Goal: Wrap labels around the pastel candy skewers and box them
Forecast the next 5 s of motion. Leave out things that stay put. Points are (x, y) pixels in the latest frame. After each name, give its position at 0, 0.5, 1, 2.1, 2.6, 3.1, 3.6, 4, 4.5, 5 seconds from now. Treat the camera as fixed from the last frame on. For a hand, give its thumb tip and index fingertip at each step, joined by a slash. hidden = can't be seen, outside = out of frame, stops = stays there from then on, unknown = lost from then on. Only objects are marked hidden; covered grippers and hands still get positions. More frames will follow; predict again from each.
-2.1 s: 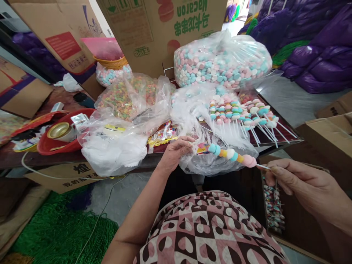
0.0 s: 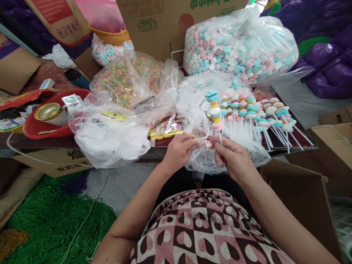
pastel candy skewer with blue tip: (215, 111) (208, 117) (216, 115) (227, 148) (230, 148) (225, 146) (221, 149) (217, 152) (216, 155) (215, 155)
clear printed candy wrapper: (205, 142) (205, 145) (205, 143) (200, 142) (201, 138) (206, 141) (214, 137) (215, 141) (216, 145) (214, 147)
left hand: (199, 145)/(201, 146) (205, 147)/(203, 143) (198, 143)/(200, 145) (193, 137)/(197, 138) (191, 137)/(194, 138) (214, 145)/(212, 130) (213, 142)/(211, 134) (212, 142)/(214, 135) (212, 143)/(212, 138) (212, 148)/(213, 139)
right hand: (213, 143)/(207, 140) (212, 145)/(205, 140) (219, 143)/(213, 137) (256, 168)/(243, 162) (256, 167)/(245, 164) (244, 169)/(235, 162) (232, 174)/(224, 165) (228, 176)/(217, 170) (225, 178)/(213, 175) (217, 172)/(213, 178)

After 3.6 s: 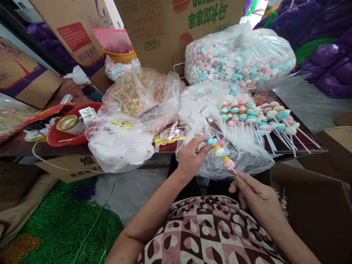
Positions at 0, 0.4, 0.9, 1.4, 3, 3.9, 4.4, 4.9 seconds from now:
pastel candy skewer with blue tip: (221, 153) (218, 156) (216, 158) (216, 159) (240, 143) (237, 161) (224, 157) (223, 139)
clear printed candy wrapper: (213, 142) (214, 145) (216, 149) (215, 151) (209, 145) (216, 152) (213, 149) (212, 124)
left hand: (212, 146)/(211, 138) (212, 146)/(214, 140) (211, 147)/(213, 142) (212, 152)/(213, 143) (196, 145)/(199, 146) (206, 148)/(208, 149) (212, 141)/(212, 142) (202, 117)/(207, 114)
right hand: (233, 177)/(226, 169) (229, 179)/(220, 174) (226, 181)/(215, 179) (218, 176)/(215, 182) (244, 161)/(239, 166) (263, 173)/(256, 172) (247, 166)/(242, 168) (235, 155)/(231, 153)

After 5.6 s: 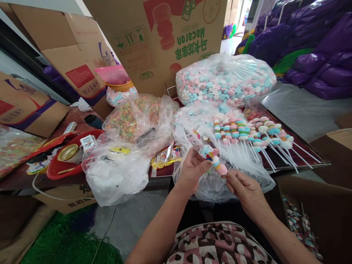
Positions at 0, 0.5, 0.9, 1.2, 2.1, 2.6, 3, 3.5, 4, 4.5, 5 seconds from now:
pastel candy skewer with blue tip: (213, 159) (206, 160) (205, 164) (206, 164) (205, 166) (201, 159) (195, 163) (199, 158) (197, 160) (195, 163) (200, 153)
clear printed candy wrapper: (202, 147) (192, 151) (191, 154) (190, 154) (191, 158) (189, 151) (183, 155) (197, 157) (195, 158) (193, 160) (200, 153)
left hand: (211, 160)/(205, 146) (188, 141)/(191, 145) (190, 144)/(192, 152) (199, 148)/(201, 155) (204, 154)/(208, 158) (209, 155)/(213, 162) (190, 148)/(192, 146) (211, 164)/(214, 159) (210, 160)/(212, 166) (206, 159)/(208, 164) (213, 169)/(216, 167)
right hand: (226, 173)/(222, 179) (222, 174)/(219, 173) (223, 177)/(220, 181) (220, 173)/(218, 180) (218, 180)/(217, 181) (220, 178)/(216, 177) (218, 180)/(214, 179) (219, 178)/(213, 184) (216, 180)/(211, 182) (215, 181)/(213, 190) (217, 179)/(214, 183)

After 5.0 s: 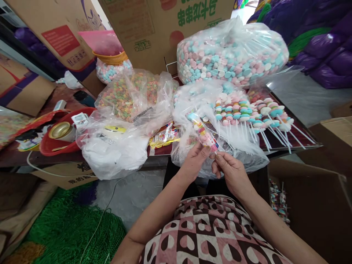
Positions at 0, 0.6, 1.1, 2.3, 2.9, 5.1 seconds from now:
pastel candy skewer with blue tip: (200, 131) (198, 134) (196, 135) (213, 143) (187, 139) (158, 125)
clear printed candy wrapper: (200, 131) (198, 134) (196, 135) (213, 143) (187, 139) (158, 125)
left hand: (212, 145)/(215, 144) (218, 152)/(212, 165) (208, 139)/(210, 135) (212, 157)/(209, 158) (180, 149)/(181, 153) (161, 131)/(165, 138)
right hand: (215, 155)/(211, 159) (216, 155)/(209, 154) (212, 158)/(205, 155) (202, 145)/(205, 138) (181, 142)/(182, 143) (177, 134)/(180, 136)

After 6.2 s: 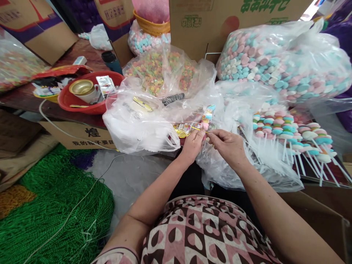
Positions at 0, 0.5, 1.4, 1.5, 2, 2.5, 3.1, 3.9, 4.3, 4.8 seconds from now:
pastel candy skewer with blue tip: (207, 117) (195, 115) (241, 135) (245, 137) (233, 124) (233, 123) (240, 133) (261, 156) hidden hidden
clear printed candy wrapper: (207, 117) (195, 115) (241, 135) (245, 137) (233, 124) (233, 123) (240, 133) (261, 156) hidden hidden
gold twist tie: (200, 130) (195, 129) (224, 150) (227, 152) (222, 139) (223, 138) (238, 143) (244, 163) hidden hidden
clear printed candy wrapper: (184, 128) (184, 128) (184, 128) (184, 128) (184, 128) (184, 128) (184, 128) (184, 128) (184, 128) (196, 128)
left hand: (207, 125)/(203, 138) (193, 121)/(193, 133) (224, 145)/(219, 157) (226, 148)/(222, 161) (223, 130)/(220, 147) (223, 135)/(220, 147) (235, 146)/(236, 165) (253, 161)/(252, 158) (229, 147)/(234, 146) (194, 125)/(194, 125)
right hand: (209, 133)/(206, 135) (203, 126)/(198, 125) (224, 148)/(217, 144) (229, 153)/(220, 148) (223, 140)/(223, 143) (225, 138)/(221, 141) (248, 138)/(240, 140) (244, 162)/(241, 163) unknown

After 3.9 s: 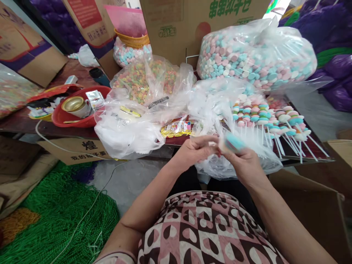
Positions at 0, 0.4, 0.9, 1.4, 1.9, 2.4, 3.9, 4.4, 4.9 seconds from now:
clear printed candy wrapper: (178, 127) (178, 127) (184, 127) (208, 129) (221, 138) (225, 139) (211, 130) (213, 135) (215, 138)
pastel candy skewer with pink tip: hidden hidden hidden hidden hidden hidden (250, 136) (242, 144) (257, 143)
left hand: (221, 147)/(224, 146) (207, 139)/(213, 137) (181, 124)/(181, 125) (200, 122)/(198, 124) (216, 140)/(208, 148) (222, 142)/(215, 150) (203, 129)/(202, 134) (204, 133)/(205, 136) (206, 136)/(206, 137)

